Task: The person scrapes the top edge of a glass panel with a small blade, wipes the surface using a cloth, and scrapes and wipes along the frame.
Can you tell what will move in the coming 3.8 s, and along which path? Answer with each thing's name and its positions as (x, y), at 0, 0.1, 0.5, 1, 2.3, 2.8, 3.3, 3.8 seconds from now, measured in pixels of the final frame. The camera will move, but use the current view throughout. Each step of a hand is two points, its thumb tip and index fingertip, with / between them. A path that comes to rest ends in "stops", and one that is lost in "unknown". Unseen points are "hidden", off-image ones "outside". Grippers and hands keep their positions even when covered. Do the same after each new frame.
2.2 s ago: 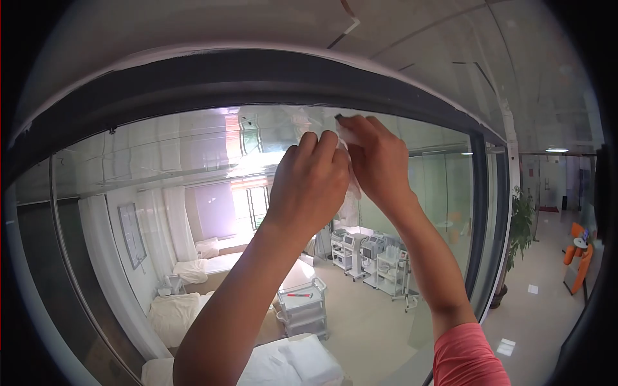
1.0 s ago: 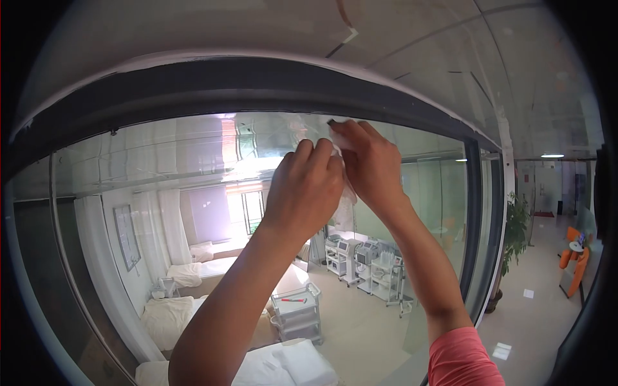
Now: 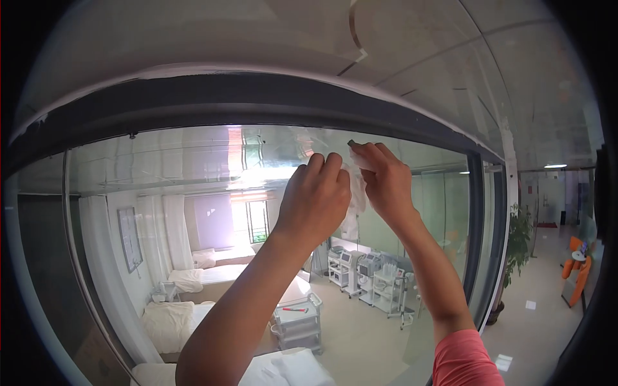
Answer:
left hand: (336, 184)/(334, 187) (336, 184)/(334, 187) (335, 185)/(334, 188) (338, 185)/(335, 185) (337, 184)/(334, 184) (339, 183)/(336, 182) (340, 180)/(340, 177) (338, 179)/(340, 173)
right hand: (365, 166)/(354, 148) (366, 162)/(354, 143) (367, 156)/(354, 142) (379, 151)/(363, 139) (367, 147)/(350, 138) (378, 153)/(363, 144) (368, 154)/(353, 147) (366, 155)/(356, 150)

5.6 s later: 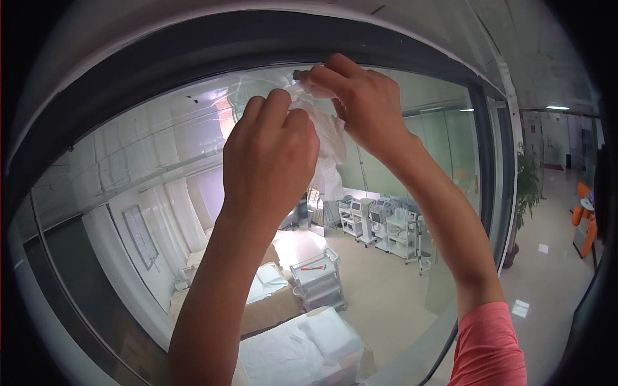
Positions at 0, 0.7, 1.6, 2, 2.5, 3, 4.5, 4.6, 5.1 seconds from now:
small scraper blade wrapped in white tissue: (303, 79) (314, 76) (290, 78) (342, 85) (339, 132) (339, 92) (316, 84) (312, 77) (312, 77)
crumpled white wiping cloth: (326, 143) (327, 144) (327, 150) (322, 138) (317, 135) (323, 137) (322, 133) (322, 132) (320, 136)
left hand: (300, 127)/(299, 123) (298, 126)/(299, 120) (301, 128)/(301, 119) (298, 123)/(296, 113) stops
right hand: (332, 88)/(315, 82) (334, 86)/(322, 81) (314, 92)/(300, 81) (364, 101)/(342, 81) (364, 145)/(348, 134) (358, 109)/(343, 97) (334, 103)/(319, 86) (331, 95)/(315, 79) (332, 99)/(315, 79)

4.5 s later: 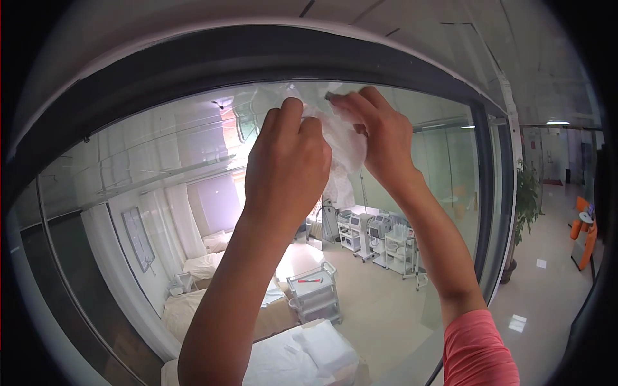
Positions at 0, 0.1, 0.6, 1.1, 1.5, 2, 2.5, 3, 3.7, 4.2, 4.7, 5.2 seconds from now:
small scraper blade wrapped in white tissue: (333, 100) (329, 93) (330, 94) (348, 107) (346, 99) (347, 97) (398, 132) (387, 131) (393, 131) (393, 132) (384, 136) (344, 144)
crumpled white wiping cloth: (339, 147) (339, 145) (337, 150) (342, 148) (342, 147) (341, 154) (333, 152) (329, 123) (360, 103) (356, 108) (325, 142) (322, 144)
left hand: (314, 136)/(318, 122) (312, 137)/(315, 123) (312, 137)/(317, 122) (313, 138)/(316, 124) (316, 138)/(318, 124) (315, 137)/(320, 123) (330, 165)/(334, 128) (325, 116)/(336, 95) (352, 101)/(353, 90) (347, 103)/(348, 93) (323, 147)/(320, 125) (322, 153)/(323, 116)
right hand: (349, 119)/(336, 103) (346, 112)/(332, 96) (347, 115)/(333, 96) (360, 127)/(349, 107) (361, 125)/(351, 106) (363, 119)/(353, 104) (395, 145)/(402, 122) (390, 146)/(391, 121) (391, 143)/(396, 121) (390, 144)/(397, 123) (385, 152)/(390, 127) (357, 165)/(353, 151)

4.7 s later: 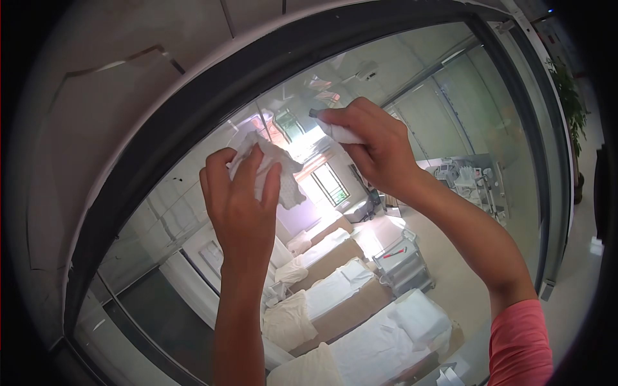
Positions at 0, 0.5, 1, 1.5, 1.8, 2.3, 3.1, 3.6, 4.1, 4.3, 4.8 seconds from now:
small scraper blade wrapped in white tissue: (328, 125) (285, 159) (304, 132) (285, 122) (284, 122) (284, 123) (262, 121) (271, 119) (282, 115) (286, 119) (283, 121)
right hand: (345, 139)/(323, 116) (312, 172)/(296, 163) (295, 145)/(298, 145) (319, 136)/(290, 125) (316, 134)/(281, 122) (314, 132)/(279, 124) (291, 131)/(267, 122) (306, 129)/(282, 120) (311, 132)/(288, 121) (309, 136)/(303, 129) (308, 126)/(289, 122)

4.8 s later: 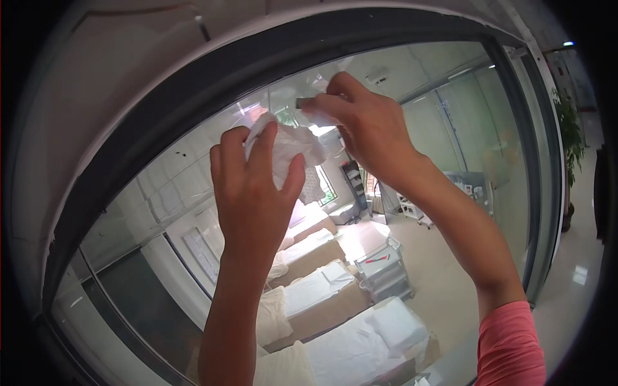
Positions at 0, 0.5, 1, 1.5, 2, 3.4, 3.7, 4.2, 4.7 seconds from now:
small scraper blade wrapped in white tissue: (305, 106) (300, 104) (306, 102) (381, 110) (380, 112) (384, 111) (387, 108) (413, 101) (411, 97)
crumpled white wiping cloth: (289, 152) (290, 144) (292, 144) (292, 147) (279, 106) (291, 98) (334, 95) (315, 92) (396, 168)
left hand: (289, 161)/(274, 128) (290, 161)/(271, 127) (294, 161)/(274, 124) (292, 161)/(276, 125) (279, 118)/(278, 88) (277, 103)/(274, 87) (320, 98)/(317, 88) (302, 111)/(305, 95) (372, 178)/(372, 166)
right hand: (330, 116)/(311, 109) (333, 109)/(306, 103) (341, 109)/(313, 103) (394, 121)/(369, 99) (388, 126)/(377, 100) (394, 124)/(381, 100) (395, 123)/(384, 98) (403, 104)/(401, 89) (403, 99)/(401, 85)

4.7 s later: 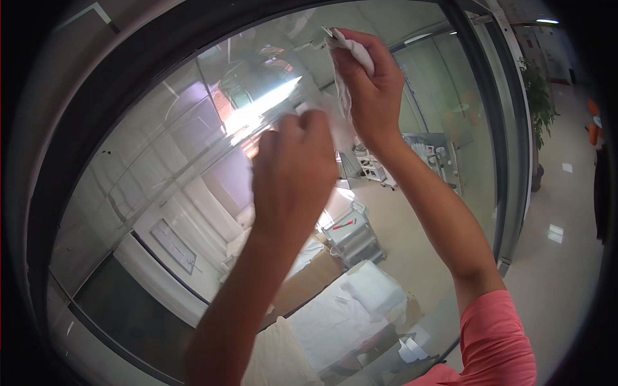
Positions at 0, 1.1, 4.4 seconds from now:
small scraper blade wrapped in white tissue: (348, 50) (446, 254) hidden
crumpled white wiping cloth: (336, 130) (370, 87) hidden
left hand: (308, 144)/(308, 132) (347, 118)/(347, 98) unknown
right hand: (337, 53)/(335, 38) (440, 252)/(449, 241) unknown

